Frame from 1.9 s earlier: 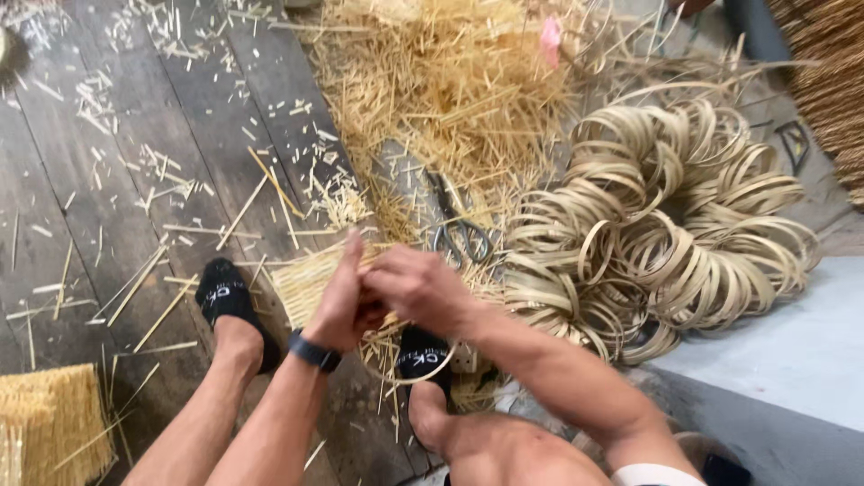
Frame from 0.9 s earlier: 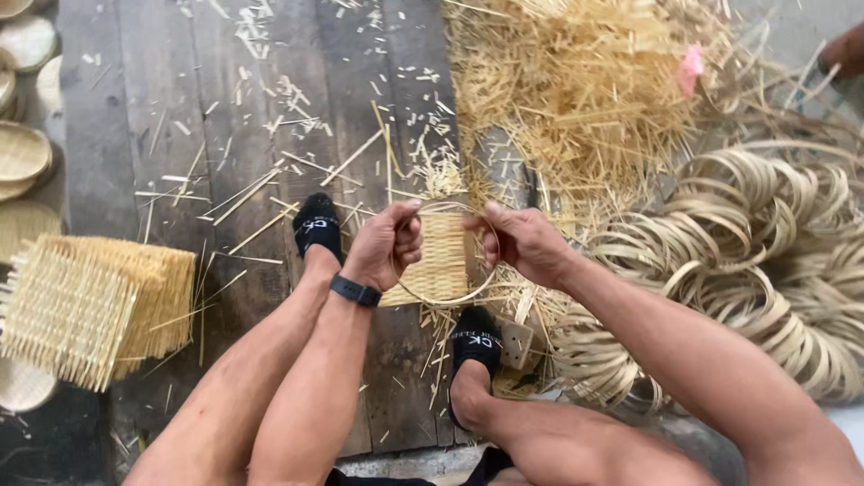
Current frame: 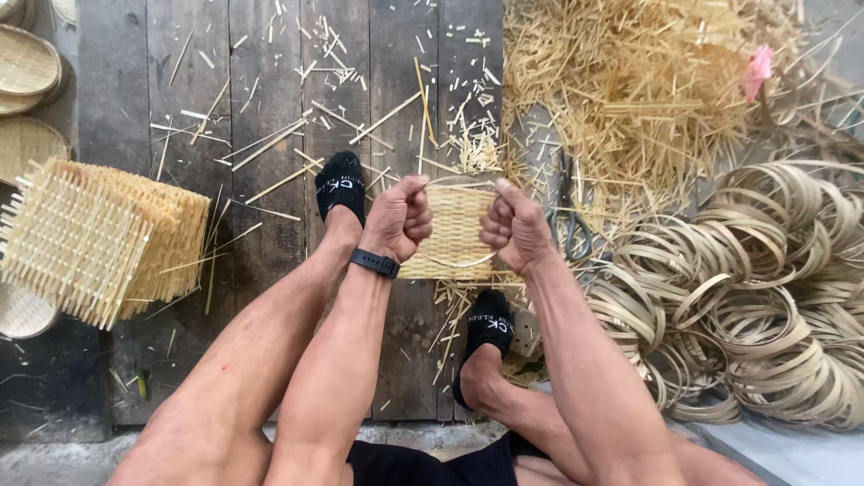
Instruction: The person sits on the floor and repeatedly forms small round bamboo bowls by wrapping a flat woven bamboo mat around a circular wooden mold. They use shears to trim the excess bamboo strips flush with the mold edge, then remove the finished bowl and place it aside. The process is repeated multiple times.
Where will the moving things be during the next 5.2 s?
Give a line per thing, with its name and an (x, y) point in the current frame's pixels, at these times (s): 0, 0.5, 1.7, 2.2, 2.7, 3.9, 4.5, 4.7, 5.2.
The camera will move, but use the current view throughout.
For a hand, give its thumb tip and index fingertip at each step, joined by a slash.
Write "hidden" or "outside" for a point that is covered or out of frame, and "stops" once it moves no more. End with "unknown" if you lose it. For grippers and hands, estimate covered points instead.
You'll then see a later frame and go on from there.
large metal shears: (568, 212) (568, 212) (568, 212) (568, 212) (568, 212) (568, 212) (549, 223) (555, 230) (520, 293)
thin bamboo ring: (456, 223) (443, 239) (443, 239) (448, 245) (450, 248) (463, 210) (439, 228) (451, 214) (458, 232)
woven bamboo mat: (450, 232) (450, 232) (450, 232) (456, 235) (460, 234) (478, 214) (464, 214) (477, 199) (478, 217)
round wooden mold with block handle: hidden hidden hidden hidden hidden (469, 230) (443, 230) (454, 218) (459, 232)
left hand: (423, 177)/(414, 199) (408, 228)/(408, 222) (406, 228)/(406, 220) (458, 209)/(461, 202) (457, 212)/(455, 208) (448, 211)/(449, 191) (443, 254)/(454, 212) (460, 239)/(460, 203) (475, 249)/(446, 211)
right hand: (500, 182)/(514, 213) (478, 232)/(480, 229) (478, 232)/(482, 227) (438, 268)/(434, 290) (438, 274)/(434, 287) (592, 199)/(598, 220) (540, 258)/(565, 243) (545, 262)/(559, 252) (507, 297)/(533, 288)

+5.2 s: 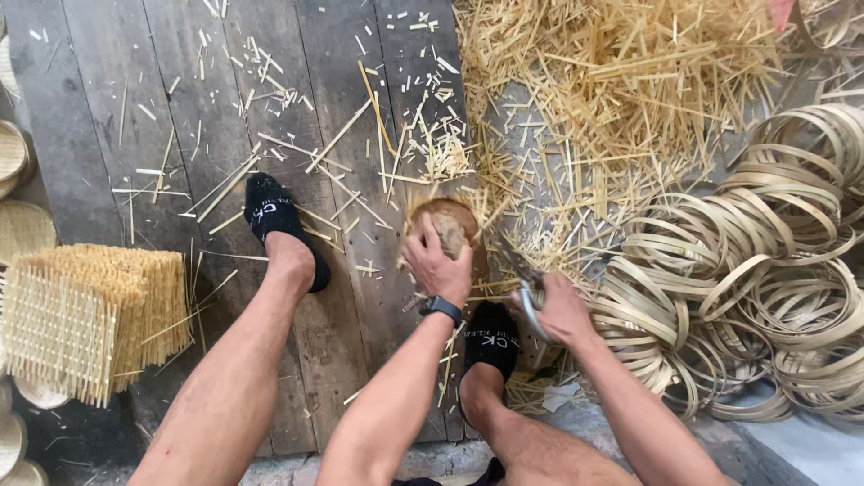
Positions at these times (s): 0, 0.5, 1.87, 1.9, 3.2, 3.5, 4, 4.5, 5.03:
large metal shears: (527, 283) (524, 252) (524, 235) (524, 235) (519, 235) (509, 233) (519, 235) (564, 207) (557, 200)
thin bamboo ring: (444, 232) (455, 236) (449, 241) (449, 241) (444, 243) (448, 247) (447, 248) (452, 253) (459, 256)
woven bamboo mat: (444, 229) (455, 233) (449, 240) (449, 239) (444, 243) (447, 247) (447, 248) (452, 253) (459, 256)
round wooden mold with block handle: (445, 232) (459, 238) (454, 241) (453, 241) (448, 242) (450, 246) (451, 249) (454, 256) (466, 258)
left hand: (467, 247)/(426, 213) (477, 257)/(446, 214) (446, 272)/(466, 230) (450, 275)/(462, 225) (460, 265)/(449, 224) (464, 270)/(467, 231) (453, 280)/(477, 257) (433, 223)/(432, 225) (452, 222)/(448, 220)
right hand: (509, 294)/(539, 278) (525, 263)/(555, 261) (544, 230)/(560, 236) (543, 232)/(561, 236) (547, 240)/(556, 238) (522, 240)/(548, 234) (543, 236)/(557, 240) (534, 242)/(550, 233) (490, 247)/(488, 249)

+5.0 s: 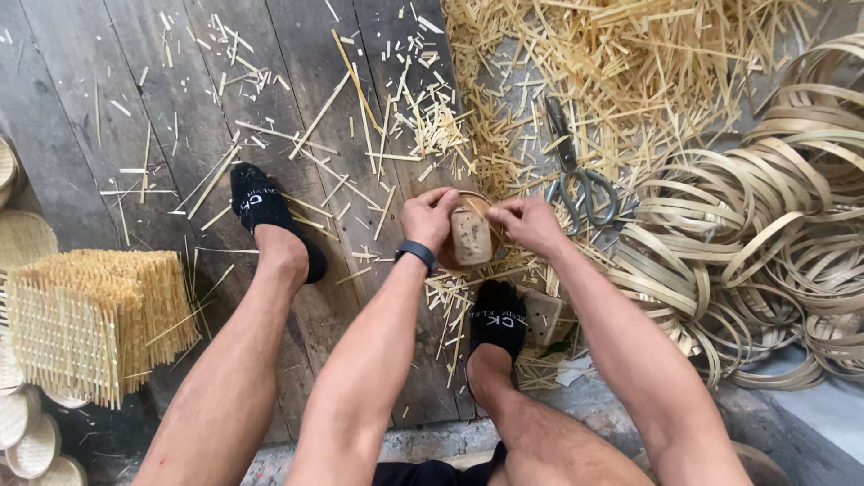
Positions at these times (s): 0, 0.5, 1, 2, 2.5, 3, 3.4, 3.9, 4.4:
thin bamboo ring: (462, 229) (455, 232) (464, 219) (455, 205) hidden hidden hidden hidden hidden
woven bamboo mat: (462, 229) (455, 232) (464, 219) (455, 205) hidden hidden hidden hidden hidden
round wooden mold with block handle: (467, 232) (456, 233) (470, 230) (439, 236) (413, 216) stops
woven bamboo mat: hidden hidden hidden outside outside outside (17, 295) outside outside
left hand: (452, 193)/(448, 192) (434, 247)/(441, 244) (448, 214)/(446, 207) (431, 196)/(438, 202) (181, 251)/(54, 186) (79, 281)/(56, 280) (173, 298)/(145, 287) (82, 265)/(71, 258) (147, 296)/(90, 281)
right hand: (494, 217)/(492, 219) (486, 238)/(492, 243) (471, 232)/(478, 232) (486, 212)/(462, 209) (460, 218)/(458, 203) (466, 217)/(462, 207) (464, 216)/(460, 206) (464, 209)/(462, 211) (472, 215)/(469, 219)

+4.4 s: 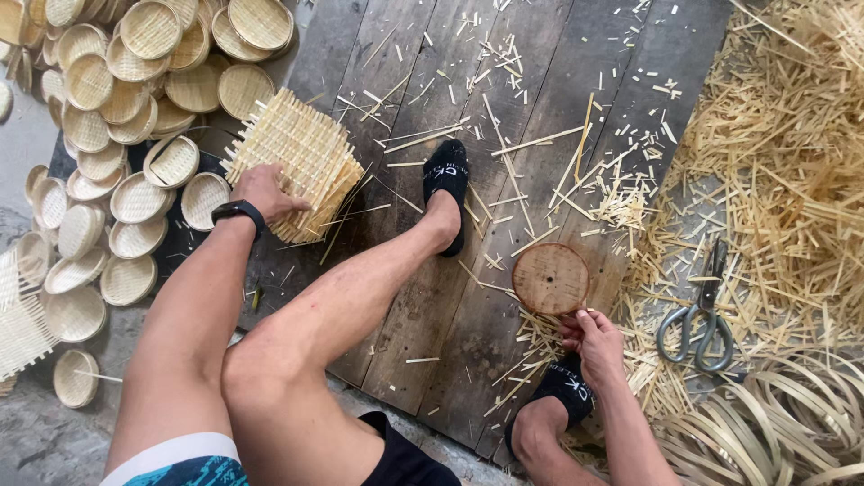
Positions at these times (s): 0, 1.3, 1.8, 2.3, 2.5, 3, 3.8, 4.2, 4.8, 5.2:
woven bamboo mat: (289, 151) (564, 292) (564, 311) stops
thin bamboo ring: hidden hidden hidden outside outside (724, 443) (573, 413) (615, 312) (608, 304) (563, 287)
left hand: (312, 205)/(283, 169) (511, 282)/(498, 255) (491, 284)/(486, 264) (455, 226)/(438, 203) (469, 225)/(453, 198) (714, 463)/(745, 440) (572, 269)/(547, 328) (573, 234)/(580, 259) (587, 233)/(579, 256) (536, 255)/(533, 247)
right hand: (582, 310)/(576, 312) (577, 306)/(584, 305) (604, 334)/(630, 327) outside outside (748, 447)/(737, 438) (590, 341)/(583, 330) (712, 326)/(672, 327) (686, 303)/(662, 323) (612, 296)/(610, 293)

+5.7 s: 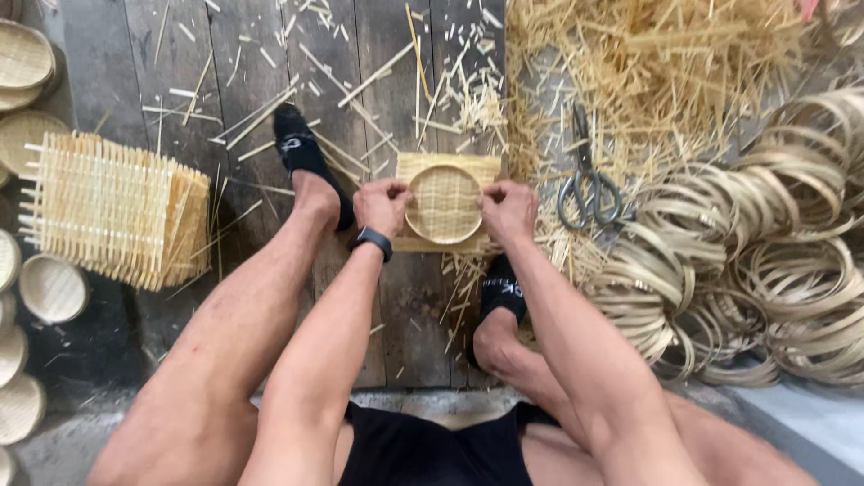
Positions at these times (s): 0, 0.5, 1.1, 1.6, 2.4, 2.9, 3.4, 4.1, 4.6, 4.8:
large metal shears: (586, 173) (586, 173) (586, 173) (586, 173) (586, 173) (586, 173) (577, 189) (514, 234) (532, 216) (543, 210)
round wooden mold with block handle: hidden hidden hidden hidden hidden (458, 179) (437, 192) (453, 195) (468, 197) (468, 200)
woven bamboo mat: (445, 203) (445, 203) (445, 203) (459, 196) (455, 193) (464, 189) (450, 176) (463, 179) (479, 179) (481, 184)
thin bamboo ring: (444, 204) (448, 205) (448, 208) (453, 214) (454, 206) (452, 185) (437, 190) (452, 193) (469, 195) (468, 200)
left hand: (409, 194)/(403, 186) (413, 198)/(408, 190) (413, 201)/(410, 193) (450, 173)/(450, 171) (447, 156)/(441, 169) (437, 201)/(440, 199) (458, 206)/(442, 178) (460, 224)/(457, 195) (481, 221)/(467, 189) (475, 223)/(456, 179)
right hand: (482, 198)/(485, 190) (483, 197)/(486, 193) (484, 202)/(490, 198) (447, 243)/(444, 252) (485, 172)/(485, 191) (600, 195)/(604, 204) (559, 218)/(573, 205) (494, 247)/(500, 268) (539, 224)/(565, 228) (551, 218)/(572, 215)

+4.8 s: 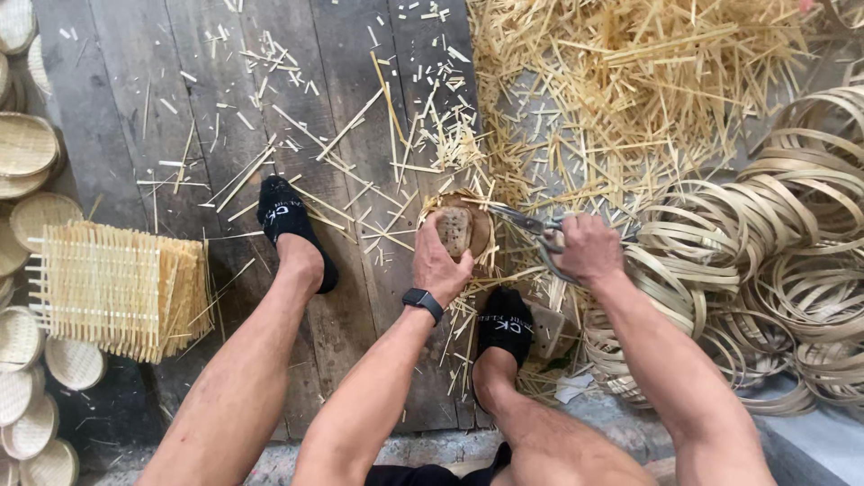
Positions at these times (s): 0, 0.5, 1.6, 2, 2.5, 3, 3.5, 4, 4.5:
large metal shears: (540, 229) (526, 229) (524, 227) (525, 228) (527, 230) (524, 226) (513, 227) (515, 225) (570, 212)
left hand: (468, 252)/(443, 211) (449, 261)/(460, 215) (468, 260)/(473, 228) (457, 268)/(471, 239) (460, 268)/(453, 221) (449, 267)/(458, 218) (461, 265)/(469, 228) (466, 265)/(475, 244) (425, 210)/(412, 202)
right hand: (550, 236)/(573, 231) (542, 238)/(564, 230) (549, 227)/(561, 227) (530, 245)/(564, 223) (548, 232)/(564, 233) (537, 239)/(563, 233) (530, 239)/(554, 228) (529, 243)/(557, 226) (563, 234)/(594, 222)

